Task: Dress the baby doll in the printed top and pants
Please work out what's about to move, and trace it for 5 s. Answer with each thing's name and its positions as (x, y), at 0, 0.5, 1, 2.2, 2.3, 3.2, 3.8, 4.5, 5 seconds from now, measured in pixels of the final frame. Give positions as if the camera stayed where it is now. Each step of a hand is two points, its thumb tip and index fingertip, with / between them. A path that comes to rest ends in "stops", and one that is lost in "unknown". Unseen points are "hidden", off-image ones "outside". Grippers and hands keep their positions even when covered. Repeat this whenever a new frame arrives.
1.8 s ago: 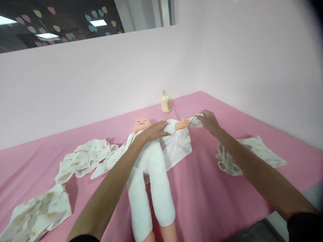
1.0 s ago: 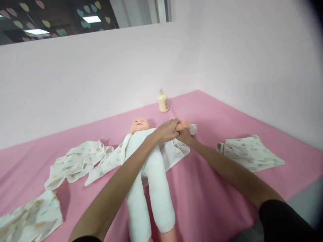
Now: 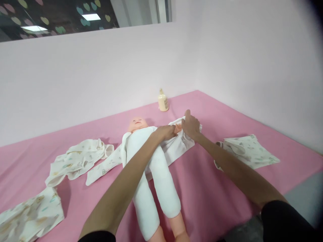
white printed long-sleeved baby top: (172, 147) (172, 146) (172, 147) (171, 147) (172, 147) (163, 144) (160, 146) (150, 151) (148, 151)
right hand: (185, 120)/(184, 117) (184, 121)/(184, 118) (181, 122)/(181, 120) (177, 123)/(176, 122) (175, 124)/(175, 122) (159, 130)/(159, 131) (170, 144)/(175, 145) (149, 127)/(158, 130) (140, 131)/(137, 129)

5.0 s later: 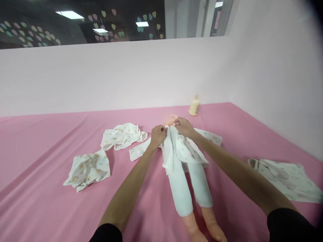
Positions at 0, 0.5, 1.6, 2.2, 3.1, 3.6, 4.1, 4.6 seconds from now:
left hand: (167, 128)/(167, 132) (170, 127)/(169, 132) (168, 127)/(171, 125) (170, 128)/(174, 127) (171, 128)/(173, 128) (172, 127)/(173, 127) (170, 126)/(172, 125) (170, 126)/(172, 129)
right hand: (177, 126)/(174, 124) (177, 127)/(180, 128) (176, 125)/(179, 127) (175, 125)/(177, 126) (175, 124)/(175, 125) stops

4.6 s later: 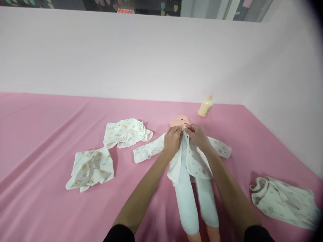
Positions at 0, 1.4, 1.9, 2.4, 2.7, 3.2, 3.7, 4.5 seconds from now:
left hand: (181, 132)/(182, 134) (181, 132)/(184, 133) (181, 130)/(184, 132) (181, 129)/(184, 132) (181, 130)/(184, 131) (185, 142)/(176, 142) (184, 143)/(184, 144) (188, 139)/(186, 140)
right hand: (185, 128)/(185, 132) (183, 130)/(183, 131) (182, 131)/(182, 132) (184, 131)/(183, 133) (186, 131)/(183, 134) (190, 140)/(193, 142) (188, 138)/(190, 141) (189, 135)/(190, 134)

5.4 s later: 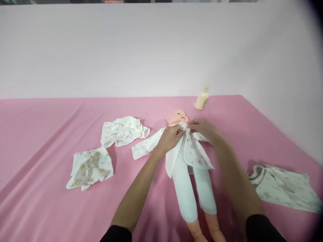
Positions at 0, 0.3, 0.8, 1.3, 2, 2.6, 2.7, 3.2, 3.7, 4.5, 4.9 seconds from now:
left hand: (183, 131)/(181, 137) (183, 131)/(183, 136) (184, 130)/(184, 135) (183, 131)/(184, 134) (184, 128)/(185, 129) (182, 127)/(182, 133) (181, 126)/(181, 133) (180, 127)/(180, 131) (181, 127)/(179, 131) (173, 143)/(177, 145) (180, 146)/(183, 143)
right hand: (188, 127)/(187, 127) (187, 126)/(188, 129) (187, 128)/(188, 132) (186, 134)/(188, 135) (182, 126)/(182, 127) (182, 130)/(182, 129) (182, 130)/(182, 128) (185, 127)/(186, 134) (188, 133)/(185, 136) (182, 139)/(193, 142) (187, 139)/(194, 139)

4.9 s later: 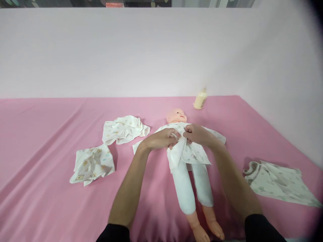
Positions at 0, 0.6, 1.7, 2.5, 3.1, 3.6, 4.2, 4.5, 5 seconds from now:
left hand: (179, 142)/(182, 140) (184, 141)/(178, 141) (179, 143)/(183, 139) (179, 143)/(182, 141) (182, 141)/(185, 141) (183, 144)/(183, 146) (181, 146)/(184, 145) (181, 147)/(185, 145) (183, 148)/(187, 145)
right hand: (185, 136)/(192, 136) (187, 134)/(186, 132) (192, 139)/(195, 142) (187, 139)/(187, 142) (187, 139)/(187, 141) (189, 139)/(187, 142) (191, 144)/(198, 147) (194, 143)/(201, 146) (192, 143)/(197, 151)

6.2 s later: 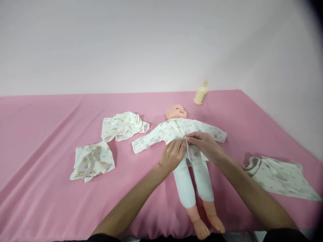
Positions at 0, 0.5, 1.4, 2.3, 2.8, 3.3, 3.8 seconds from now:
left hand: (182, 145)/(186, 142) (183, 139)/(182, 141) (184, 136)/(185, 139) (186, 139)/(190, 143) (183, 138)/(183, 146) (183, 139)/(183, 146) (181, 140)/(180, 146)
right hand: (186, 138)/(184, 138) (187, 137)/(184, 137) (185, 140)/(184, 137) (186, 140)/(181, 138) stops

